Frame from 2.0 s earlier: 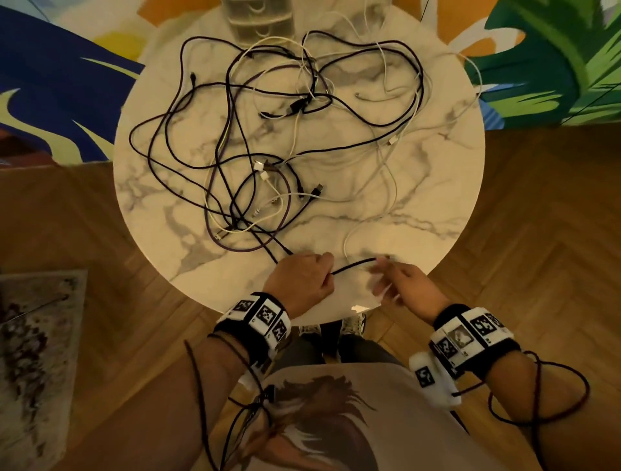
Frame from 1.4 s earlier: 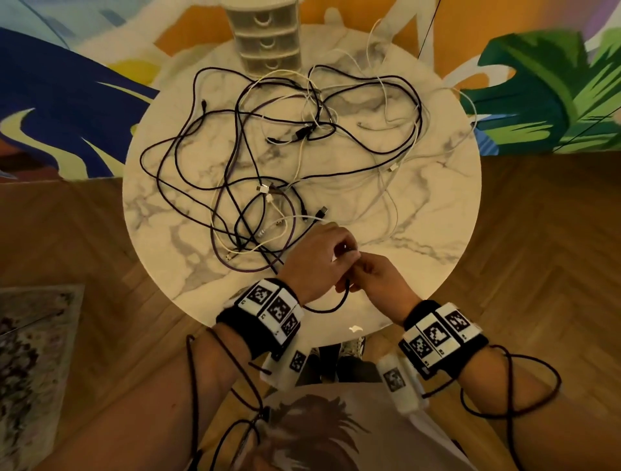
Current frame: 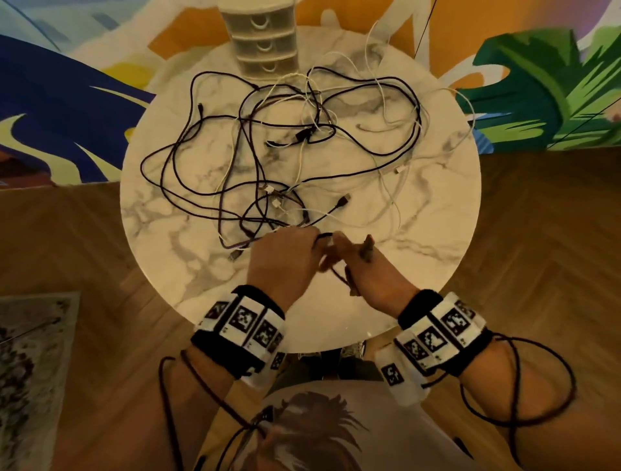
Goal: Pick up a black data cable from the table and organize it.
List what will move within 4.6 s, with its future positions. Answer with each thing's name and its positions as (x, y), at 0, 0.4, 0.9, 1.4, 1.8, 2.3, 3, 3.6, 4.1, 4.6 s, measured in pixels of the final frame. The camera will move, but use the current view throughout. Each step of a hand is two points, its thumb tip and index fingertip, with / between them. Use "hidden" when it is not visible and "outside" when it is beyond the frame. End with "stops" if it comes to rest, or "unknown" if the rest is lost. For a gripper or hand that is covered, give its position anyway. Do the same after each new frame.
black cable with grey plug: (326, 236) (311, 246) (333, 210) (372, 211) (318, 236) (363, 242) (525, 262) outside outside outside
left hand: (327, 232)/(314, 245) (289, 263)/(288, 263) (333, 264)/(329, 264) (306, 269)/(303, 269) (248, 249)/(247, 247) (356, 264)/(355, 259) (475, 320)/(458, 318) outside outside outside
right hand: (335, 232)/(322, 271) (382, 194)/(352, 194) (338, 213)/(314, 221) (338, 215)/(311, 229) (394, 185)/(364, 215) (420, 181)/(386, 219) outside outside/(607, 245) (532, 286)/(529, 296) (608, 203)/(610, 204)

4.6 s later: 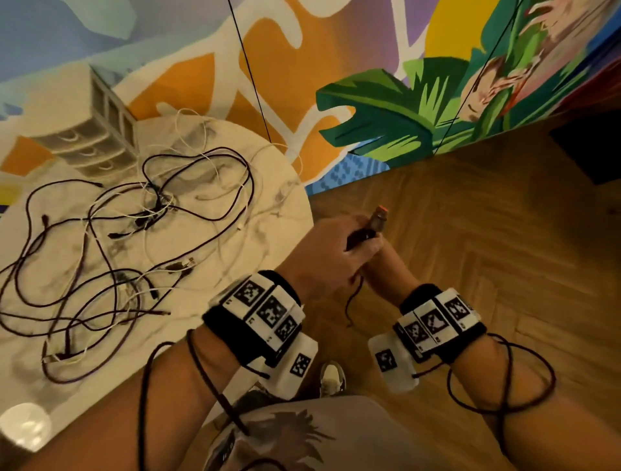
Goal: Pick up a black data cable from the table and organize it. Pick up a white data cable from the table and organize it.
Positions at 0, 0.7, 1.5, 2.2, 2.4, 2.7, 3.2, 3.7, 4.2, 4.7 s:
black cable with grey plug: (357, 287) (345, 262) (311, 354) (250, 325) (237, 314) (247, 367) (249, 329) (229, 265) (249, 302) (218, 266)
white data cable: (228, 248) (228, 248) (201, 290) (148, 301) (140, 295) (135, 288) (155, 302) (166, 250) (190, 277) (148, 266)
left hand: (380, 235)/(383, 232) (354, 260)/(350, 254) (212, 400)/(215, 377) (227, 318)/(225, 316) (221, 311)/(221, 307) (217, 313)/(217, 309) (251, 336)/(256, 322) (187, 261)/(185, 271) (193, 302)/(193, 310) (198, 292)/(198, 293)
right hand: (338, 239)/(330, 242) (315, 266)/(314, 270) (288, 301)/(287, 321) (227, 327)/(211, 332) (214, 319)/(203, 340) (229, 328)/(216, 330) (262, 246)/(258, 284) (203, 254)/(200, 315) (245, 203)/(214, 233) (188, 257)/(171, 289)

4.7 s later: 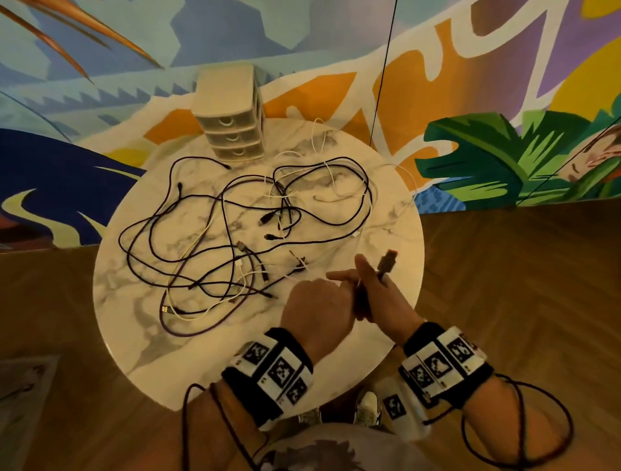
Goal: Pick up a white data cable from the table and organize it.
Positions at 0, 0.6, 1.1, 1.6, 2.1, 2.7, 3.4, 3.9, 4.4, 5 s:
black cable with grey plug: (383, 269) (409, 309) (346, 264) (420, 279) (353, 266) (397, 275) (319, 264) (376, 306) (388, 281) (415, 306)
white data cable: (347, 254) (344, 265) (318, 255) (399, 205) (357, 221) (339, 222) (421, 228) (421, 222) (369, 227) (381, 221)
left hand: (357, 288)/(345, 289) (288, 246)/(289, 246) (328, 293)/(327, 288) (283, 272)/(284, 272) (307, 259)/(303, 260) (272, 260)/(269, 263) (294, 285)/(296, 280) (263, 243)/(262, 239) (256, 245)/(256, 249) (258, 261)/(250, 270)
right hand: (360, 254)/(328, 279) (432, 218)/(387, 219) (328, 266)/(322, 286) (468, 175)/(434, 187) (333, 255)/(318, 295) (406, 173)/(364, 206) (303, 261)/(291, 290) (344, 208)/(316, 232) (399, 183)/(356, 193) (445, 224)/(416, 240)

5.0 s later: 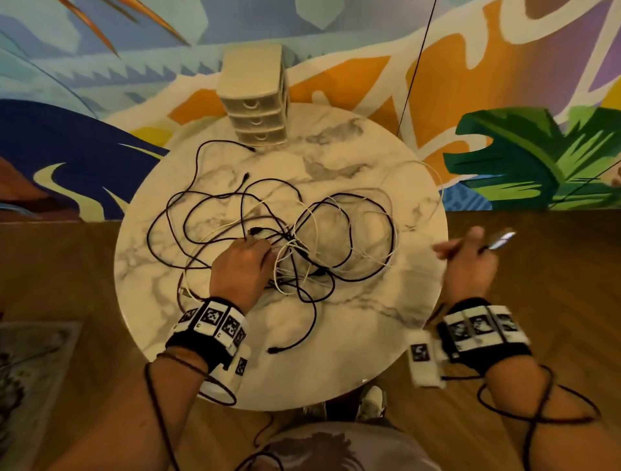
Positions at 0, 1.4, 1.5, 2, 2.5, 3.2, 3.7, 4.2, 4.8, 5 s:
black cable with grey plug: (437, 311) (446, 330) (477, 334) (574, 400) outside outside outside outside outside (613, 342)
white data cable: (408, 218) (489, 208) (473, 253) (616, 304) (575, 343) outside (587, 428) (570, 406) (557, 387) (608, 384)
left hand: (277, 251)/(267, 259) (433, 291)/(415, 286) (449, 283)/(432, 289) (595, 191)/(554, 226) (500, 291)/(479, 286) outside outside outside outside outside
right hand: (478, 226)/(444, 241) (450, 235)/(412, 255) (500, 239)/(453, 254) outside/(583, 346) outside outside (568, 338)/(587, 371) (578, 346)/(587, 370) (557, 379)/(572, 405) (553, 393)/(555, 415)

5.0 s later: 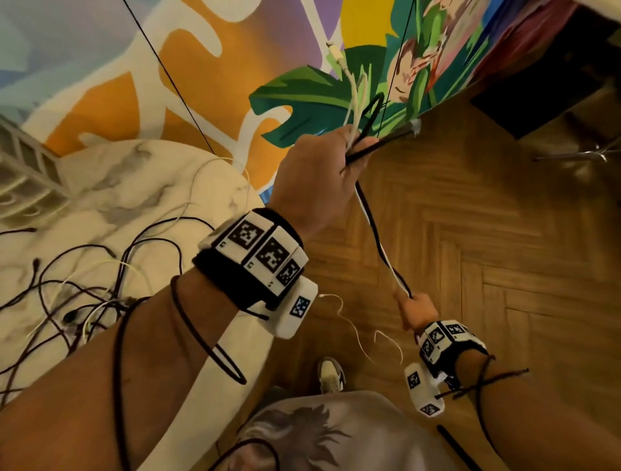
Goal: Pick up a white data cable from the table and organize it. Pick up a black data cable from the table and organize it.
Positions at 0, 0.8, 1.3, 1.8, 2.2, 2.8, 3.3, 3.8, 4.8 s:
black cable with grey plug: (376, 238) (360, 206) (324, 200) (316, 240) (307, 269) (316, 304) (278, 329) (256, 322) (255, 357)
white data cable: (388, 272) (356, 214) (315, 300) (293, 299) (295, 293) (309, 312) (274, 322) stops
long black data cable: (170, 241) (170, 241) (170, 241) (170, 241) (170, 241) (170, 241) (157, 301) (150, 329) (161, 351)
left hand: (375, 134)/(359, 153) (329, 165)/(320, 209) (338, 219)/(330, 232) (295, 200)/(294, 207) (301, 193)/(303, 199) (321, 245)/(318, 243) (221, 318)/(213, 327) (214, 389)/(207, 389) (107, 307)/(119, 309)
right hand: (394, 292)/(399, 309) (358, 218)/(358, 241) (325, 184)/(294, 188) (295, 196)/(274, 209) (274, 230)/(271, 252) (302, 275)/(295, 280) (268, 285)/(258, 307) (221, 325)/(221, 358) (248, 365)/(245, 370)

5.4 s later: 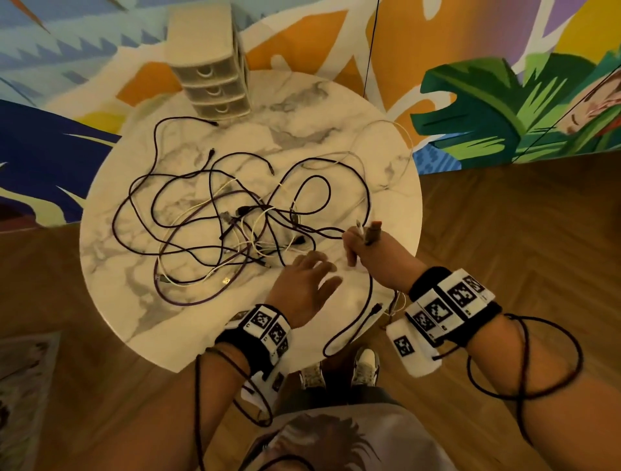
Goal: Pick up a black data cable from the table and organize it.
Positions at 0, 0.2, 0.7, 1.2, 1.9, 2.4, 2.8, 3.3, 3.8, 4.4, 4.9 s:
black cable with grey plug: (373, 234) (392, 231) (367, 288) (339, 233) (377, 235) (336, 222) (332, 200) (331, 230) (361, 251) (349, 207) (363, 206)
white data cable: (398, 304) (404, 296) (414, 263) (327, 230) (359, 173) (331, 216) (336, 200) (326, 225) (396, 298) (345, 206) (359, 206)
long black data cable: (335, 233) (334, 233) (308, 242) (303, 248) (309, 243) (301, 225) (300, 232) (301, 216) (306, 237) (304, 210) (337, 252)
left hand: (342, 277)/(336, 268) (298, 267)/(294, 244) (275, 178)/(287, 179) (293, 203)/(300, 214) (262, 229)/(265, 244) (276, 223)/(276, 236) (314, 243)/(314, 244) (270, 182)/(278, 186) (216, 198)/(230, 205) (298, 174)/(299, 179) (352, 186)/(365, 195)
right hand: (343, 230)/(350, 260) (361, 227)/(370, 247) (341, 283)/(336, 283) (309, 225)/(306, 237) (327, 172)/(348, 202) (320, 218)/(328, 243) (302, 200)/(301, 232) (301, 232)/(321, 253) (340, 255)/(353, 276) (317, 211)/(306, 236) (324, 211)/(322, 227)

